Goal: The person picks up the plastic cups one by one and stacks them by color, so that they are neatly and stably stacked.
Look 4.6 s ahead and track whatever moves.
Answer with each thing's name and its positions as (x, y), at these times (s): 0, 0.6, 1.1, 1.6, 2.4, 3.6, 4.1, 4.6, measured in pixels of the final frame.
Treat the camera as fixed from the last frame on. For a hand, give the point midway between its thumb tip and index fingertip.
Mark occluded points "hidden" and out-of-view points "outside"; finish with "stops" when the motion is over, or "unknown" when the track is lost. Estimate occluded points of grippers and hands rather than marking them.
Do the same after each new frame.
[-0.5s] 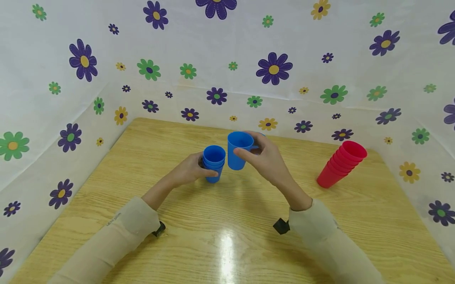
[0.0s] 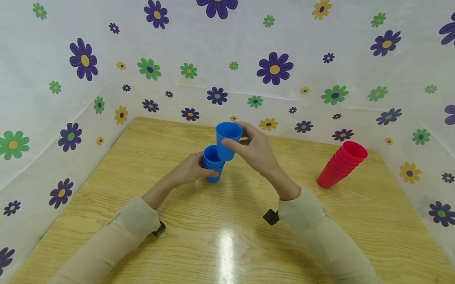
blue plastic cup: (228, 140) (217, 139) (215, 151) stops
right hand: (229, 133) (219, 131) (220, 137) (236, 142) (259, 156) (266, 146) (258, 141) (256, 141)

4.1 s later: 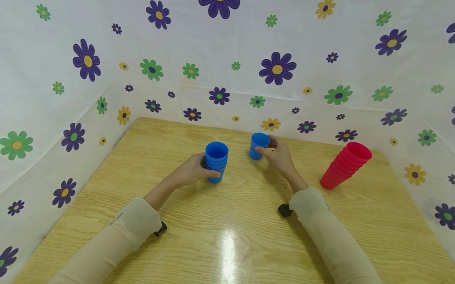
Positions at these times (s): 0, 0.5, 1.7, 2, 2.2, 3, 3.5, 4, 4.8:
blue plastic cup: (259, 146) (258, 146) (264, 156) (265, 159) (265, 161) (258, 169) (252, 172) (244, 158) (231, 140)
right hand: (260, 142) (258, 141) (262, 150) (263, 154) (263, 156) (257, 164) (251, 165) (243, 152) (231, 132)

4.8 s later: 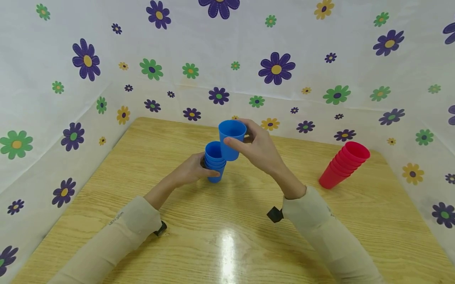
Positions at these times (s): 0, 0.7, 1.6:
blue plastic cup: (231, 140) (221, 136) (216, 151)
right hand: (231, 131) (221, 128) unknown

